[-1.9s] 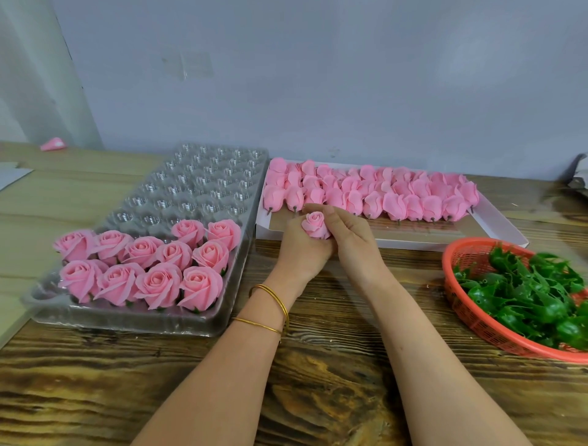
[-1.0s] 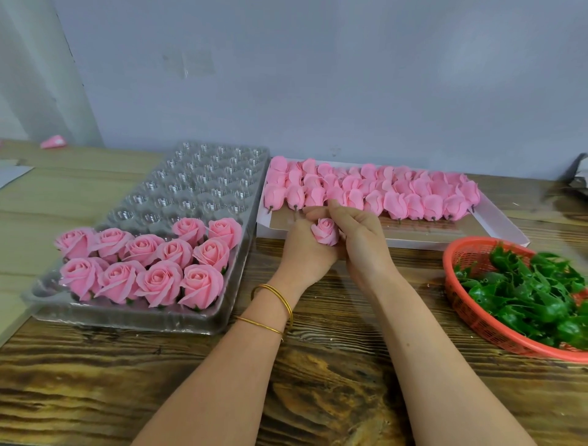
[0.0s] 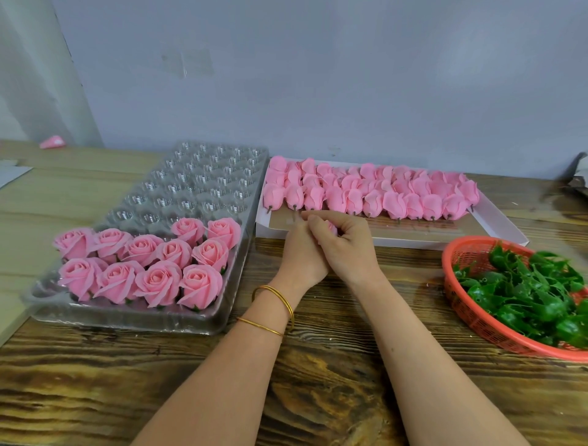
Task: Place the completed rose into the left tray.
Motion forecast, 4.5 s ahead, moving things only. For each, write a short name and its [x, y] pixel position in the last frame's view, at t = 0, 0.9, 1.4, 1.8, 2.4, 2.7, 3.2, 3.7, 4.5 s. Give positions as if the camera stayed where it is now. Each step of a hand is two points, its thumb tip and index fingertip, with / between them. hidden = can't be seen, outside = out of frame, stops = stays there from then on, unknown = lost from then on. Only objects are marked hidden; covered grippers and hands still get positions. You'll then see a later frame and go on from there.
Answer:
pink soap rose: [330, 228] [326, 230] [331, 239] [332, 242] [333, 230] [330, 229] [324, 225] [302, 217] [308, 214]
left hand: [328, 226]/[333, 235] [334, 227]/[340, 236] [356, 262]/[362, 241] [356, 269]/[358, 243] [358, 262]/[353, 241] [355, 257]/[354, 241] [349, 239]/[346, 230] [330, 230]/[331, 217] [344, 215]/[327, 218]
right hand: [311, 219]/[302, 213] [299, 227]/[301, 211] [321, 212]/[312, 218] [314, 215]/[304, 231] [307, 235]/[303, 230] [305, 233]/[301, 225] [304, 229]/[297, 206] [333, 217]/[314, 209] [317, 237]/[306, 227]

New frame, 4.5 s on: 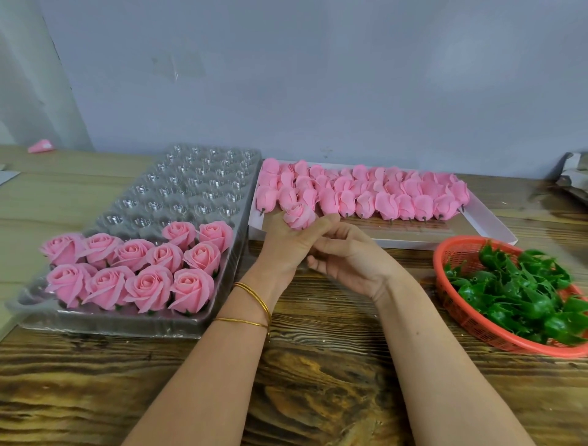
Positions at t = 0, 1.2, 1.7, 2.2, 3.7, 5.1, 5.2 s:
left hand: [336, 217]/[319, 220] [339, 224]/[310, 189] [330, 218]/[305, 194] [315, 218]/[311, 220] [310, 222]/[309, 224] [171, 203]/[164, 216] [162, 199]/[158, 212]
right hand: [309, 239]/[298, 230] [309, 244]/[297, 220] [312, 245]/[303, 229] [316, 248]/[297, 233] [308, 239]/[316, 226] [309, 238]/[313, 221] [309, 238]/[314, 221]

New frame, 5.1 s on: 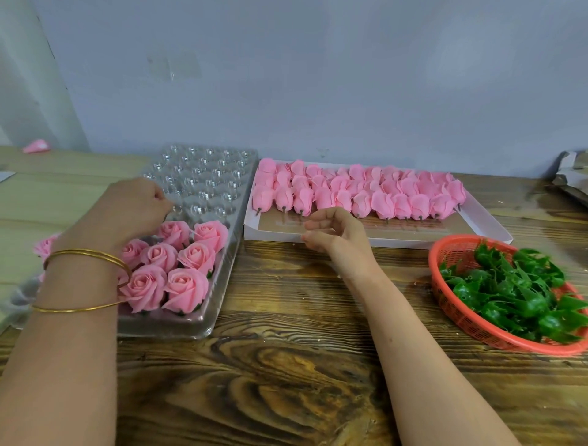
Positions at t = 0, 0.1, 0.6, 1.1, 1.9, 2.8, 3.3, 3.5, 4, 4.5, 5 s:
left hand: [166, 203]/[159, 215] [157, 199]/[152, 212] [154, 215]/[145, 225] [153, 225]/[152, 237] [151, 234]/[147, 242] [144, 227]/[147, 237] [144, 232]/[146, 240] [148, 233]/[150, 237] [154, 238]/[162, 227] [151, 235]/[161, 227] [151, 228]/[160, 211]
right hand: [304, 237]/[309, 220] [304, 237]/[309, 220] [302, 236]/[307, 221] [302, 237]/[305, 223] [302, 240]/[302, 231] [302, 240]/[301, 233] stops

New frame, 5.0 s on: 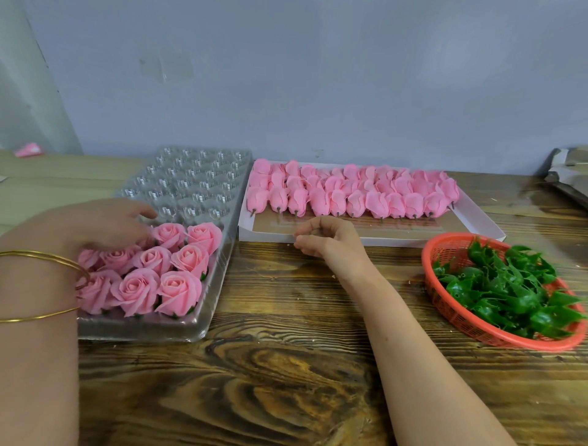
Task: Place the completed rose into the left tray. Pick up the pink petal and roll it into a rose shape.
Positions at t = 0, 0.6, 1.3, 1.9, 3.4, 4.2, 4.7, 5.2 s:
pink soap rosebud: [435, 204] [435, 204] [435, 204] hidden [435, 204] [440, 202] [441, 195] [442, 158]
left hand: [144, 231]/[153, 213] [271, 113]/[269, 133] [314, 198]/[311, 229] [310, 203]/[309, 235] [307, 207]/[307, 235] stops
right hand: [297, 243]/[296, 236] [295, 242]/[295, 235] [317, 228]/[313, 227] [390, 176]/[391, 175] [430, 209]/[437, 210] [435, 207]/[446, 206] [441, 202]/[449, 198] [435, 168]/[448, 158]

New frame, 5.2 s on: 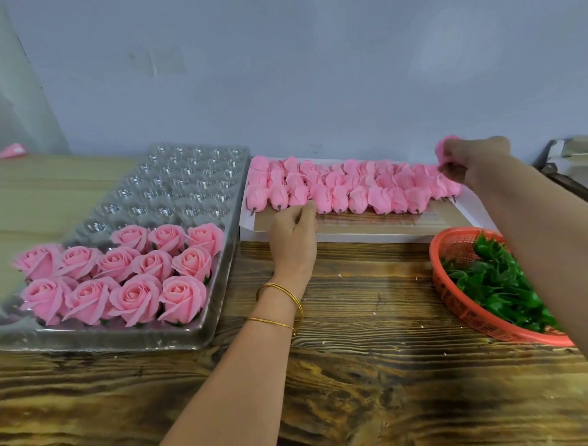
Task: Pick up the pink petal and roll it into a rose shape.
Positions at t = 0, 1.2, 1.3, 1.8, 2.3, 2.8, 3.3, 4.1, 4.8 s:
pink soap rosebud: [447, 151] [317, 205] [316, 205] [313, 212] [313, 213] [323, 223] [319, 218] [310, 212] [305, 212]
left hand: [309, 203]/[311, 232] [347, 216]/[341, 206] [348, 219]/[342, 206] [347, 217]/[344, 202] [337, 211]/[334, 212] [338, 223]/[339, 220] [340, 214]/[338, 219] [337, 206]/[339, 209] [342, 207]/[332, 211]
right hand: [439, 161]/[453, 151] [316, 226]/[316, 213] [316, 228]/[314, 210] [315, 234]/[321, 207] [327, 232]/[326, 200] [325, 215]/[323, 212] [341, 208]/[325, 210] [310, 246]/[316, 221] [306, 246]/[308, 207]

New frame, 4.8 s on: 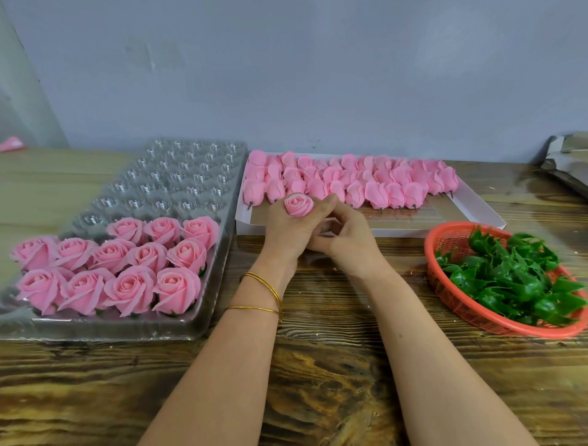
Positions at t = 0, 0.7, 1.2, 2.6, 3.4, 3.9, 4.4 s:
pink soap rosebud: [299, 205] [299, 206] [298, 203] [302, 208] [309, 217] [305, 218] [302, 207]
left hand: [337, 201]/[327, 205] [331, 199]/[328, 208] [326, 186]/[329, 200] [332, 198]/[327, 215] [337, 204]/[346, 209] [331, 205]/[332, 223] [323, 194]/[321, 218]
right hand: [302, 240]/[303, 201] [304, 231]/[303, 218] [299, 237]/[309, 217] [305, 233]/[305, 215] [310, 209]/[316, 209] [309, 209]/[315, 209] [307, 239]/[303, 215]

